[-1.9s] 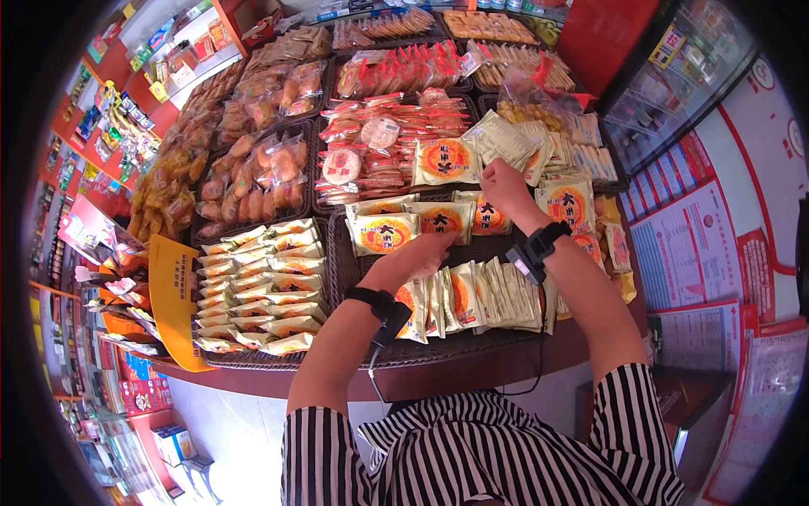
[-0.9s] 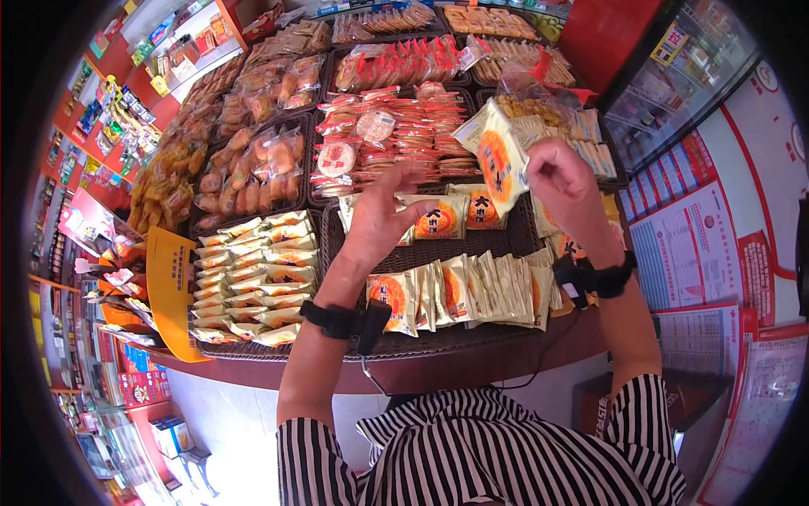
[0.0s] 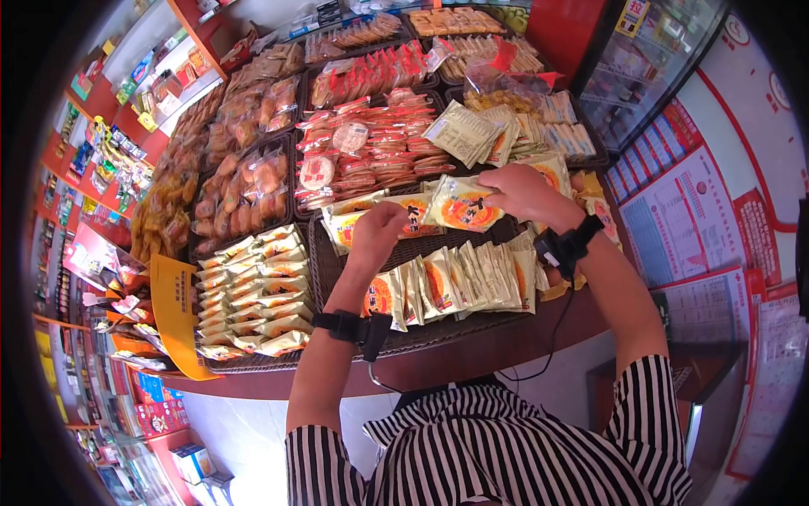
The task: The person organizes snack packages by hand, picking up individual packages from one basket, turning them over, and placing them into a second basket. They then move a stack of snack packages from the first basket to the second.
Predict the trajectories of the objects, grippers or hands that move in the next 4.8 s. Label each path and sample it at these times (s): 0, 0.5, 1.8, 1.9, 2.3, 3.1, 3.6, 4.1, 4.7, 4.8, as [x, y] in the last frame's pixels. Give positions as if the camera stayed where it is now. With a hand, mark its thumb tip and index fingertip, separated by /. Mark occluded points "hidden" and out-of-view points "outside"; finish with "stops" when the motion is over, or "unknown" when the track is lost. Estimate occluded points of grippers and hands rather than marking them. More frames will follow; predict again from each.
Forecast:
cream and orange rice cracker packet: [465, 205] [460, 211] [457, 209] [450, 212] [455, 214] [459, 208] [458, 207] [457, 217] stops
left hand: [407, 217]/[407, 216] [458, 240]/[458, 231] [379, 227]/[373, 207] [367, 234]/[365, 210] [357, 235]/[357, 213] [365, 232]/[355, 210] [369, 229]/[356, 206] [374, 223]/[372, 216] [334, 276]/[332, 270] [334, 276]/[331, 271]
right hand: [487, 202]/[483, 187] [474, 199]/[465, 191] [473, 202]/[471, 187] [467, 211]/[467, 198] [465, 240]/[465, 230] [464, 234]/[444, 224] [469, 235]/[447, 229] [480, 154]/[459, 132] [468, 154]/[453, 143] [469, 152]/[456, 143]

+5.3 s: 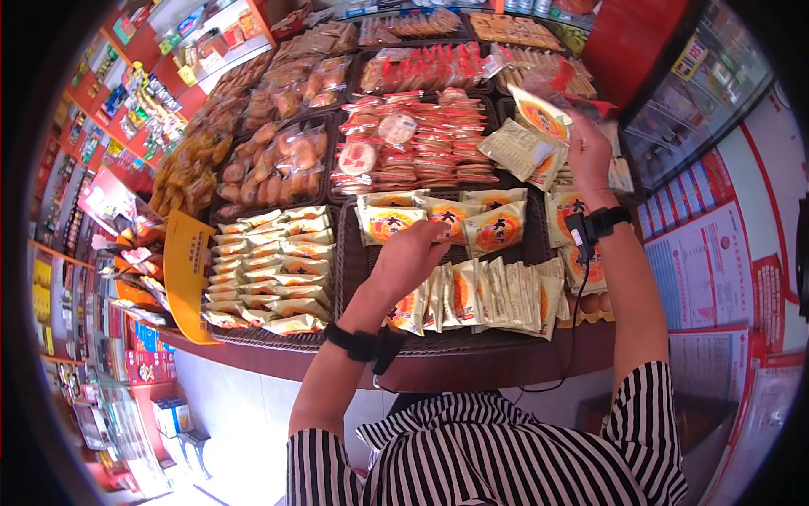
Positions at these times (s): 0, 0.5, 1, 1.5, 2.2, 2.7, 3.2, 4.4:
cream and orange rice cracker packet: [541, 115] [518, 205] [446, 177] [430, 195] [429, 208] [403, 221] [417, 209] [444, 233]
left hand: [443, 247]/[442, 228] [491, 222]/[486, 203] [418, 197]/[414, 181] [408, 215]/[403, 193] [391, 219]/[388, 225] [373, 212]/[378, 224] [368, 216]/[381, 216] [432, 230]/[431, 214]
right hand: [570, 129]/[565, 113] [559, 194]/[541, 183] [496, 171]/[497, 164] [490, 176]/[489, 162] [497, 188]/[500, 191] [509, 178]/[502, 189] [480, 190]/[470, 198] [507, 223]/[506, 208]

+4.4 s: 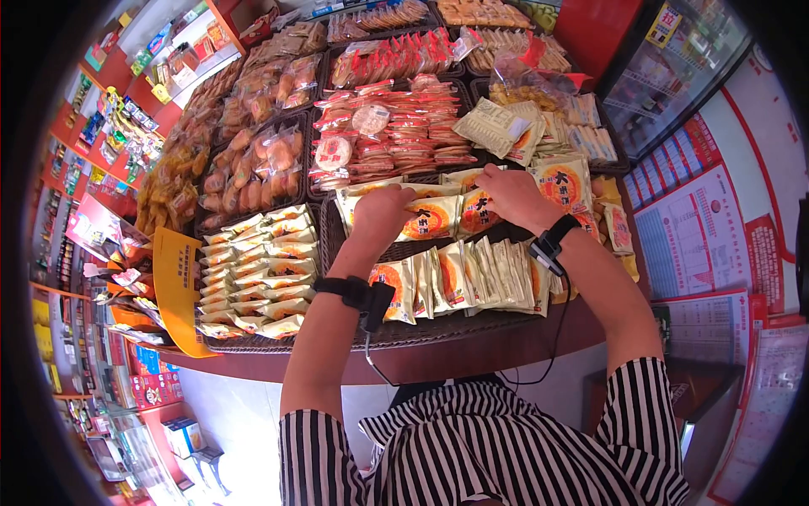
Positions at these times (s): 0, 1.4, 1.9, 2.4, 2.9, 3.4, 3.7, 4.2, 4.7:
cream and orange rice cracker packet: [492, 128] [492, 128] [492, 128] [487, 124] [487, 124] [488, 124] [488, 123] [577, 158] [495, 288]
left hand: [413, 216]/[410, 200] [422, 215]/[412, 197] [423, 218]/[412, 197] [404, 218]/[394, 195] [386, 225]/[381, 205] [378, 234]/[376, 217] [379, 243]/[378, 227] [391, 253]/[390, 238] [470, 321]/[470, 283]
right hand: [489, 202]/[487, 187] [501, 185]/[495, 180] [498, 189]/[497, 172] [507, 158]/[512, 138] [509, 152]/[507, 150] [512, 153]/[508, 149] [514, 151]/[508, 146] [621, 148]/[623, 145] [553, 239]/[564, 240]

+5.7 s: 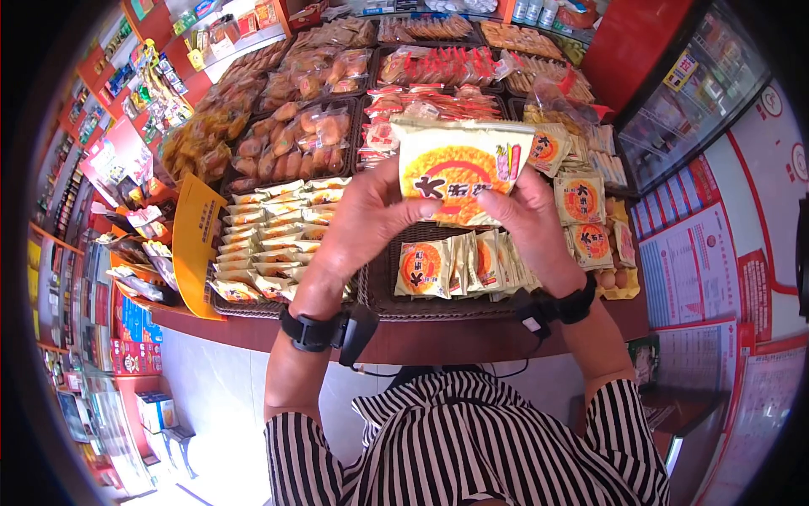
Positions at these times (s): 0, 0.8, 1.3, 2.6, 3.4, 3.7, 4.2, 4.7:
cream and orange rice cracker packet: [460, 172] [417, 210] stops
cream and orange rice cracker packet: [546, 148] [546, 148] [546, 148] [545, 147] [539, 148] [584, 135] [600, 204] [548, 190]
left hand: [435, 199]/[433, 152] [403, 212]/[408, 194] [405, 206]/[400, 186] [440, 258]/[439, 244] [448, 259]/[448, 251] [466, 234]/[468, 225] [589, 203]/[566, 135] [540, 188]/[541, 168]
right hand: [480, 194]/[476, 156] [522, 232]/[521, 222] [529, 238]/[528, 229] [554, 160]/[576, 152] [561, 156]/[562, 161] [588, 149]/[589, 149] [627, 219]/[626, 222] [613, 200]/[604, 191]

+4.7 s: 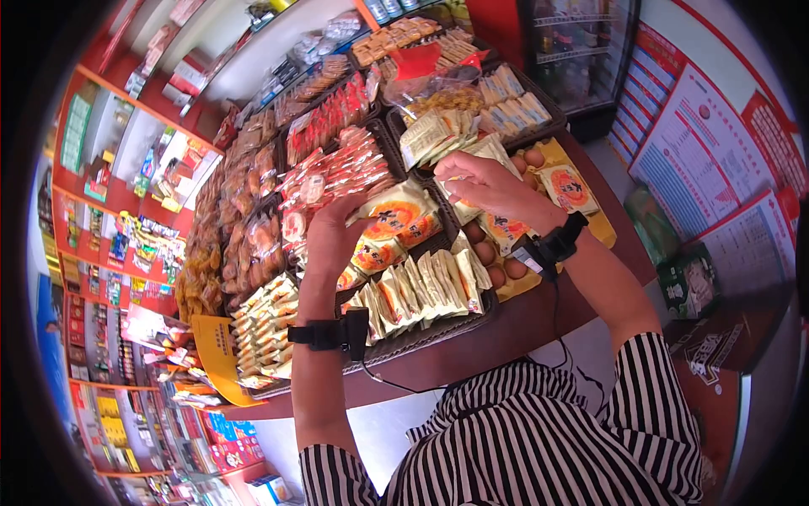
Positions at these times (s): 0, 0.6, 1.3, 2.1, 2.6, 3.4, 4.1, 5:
cream and orange rice cracker packet: [394, 214] [410, 226] [406, 231] [407, 238] [407, 228] [405, 239] stops
left hand: [372, 224]/[365, 204] [394, 231]/[388, 214] [396, 237]/[383, 213] [395, 239]/[392, 228] [383, 251]/[381, 249] [396, 255]/[388, 270] [331, 272]/[317, 251] [338, 265]/[323, 257]
right hand: [449, 186]/[443, 179] [479, 215]/[476, 209] [432, 252]/[425, 244] [420, 222]/[414, 215] [428, 207]/[427, 208] [426, 214]/[422, 209] [429, 207]/[426, 204] [428, 209]/[434, 207]

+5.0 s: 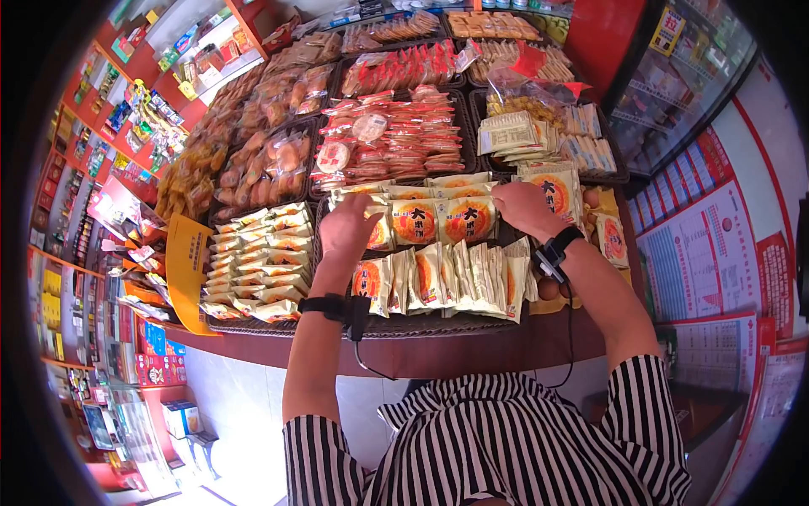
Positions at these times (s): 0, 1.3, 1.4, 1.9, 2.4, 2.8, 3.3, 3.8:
left hand: [380, 219]/[367, 204] [438, 227]/[426, 222] [436, 219]/[425, 213] [442, 220]/[431, 216] [439, 223]/[427, 212] [438, 225]/[428, 211] [383, 244]/[378, 234] [382, 272]/[377, 254]
right hand: [497, 202]/[501, 203] [498, 208]/[503, 198] [494, 209]/[498, 201] [500, 203]/[503, 199] [513, 193]/[520, 183] [549, 196]/[551, 170] [552, 202]/[554, 172] [538, 250]/[539, 231]

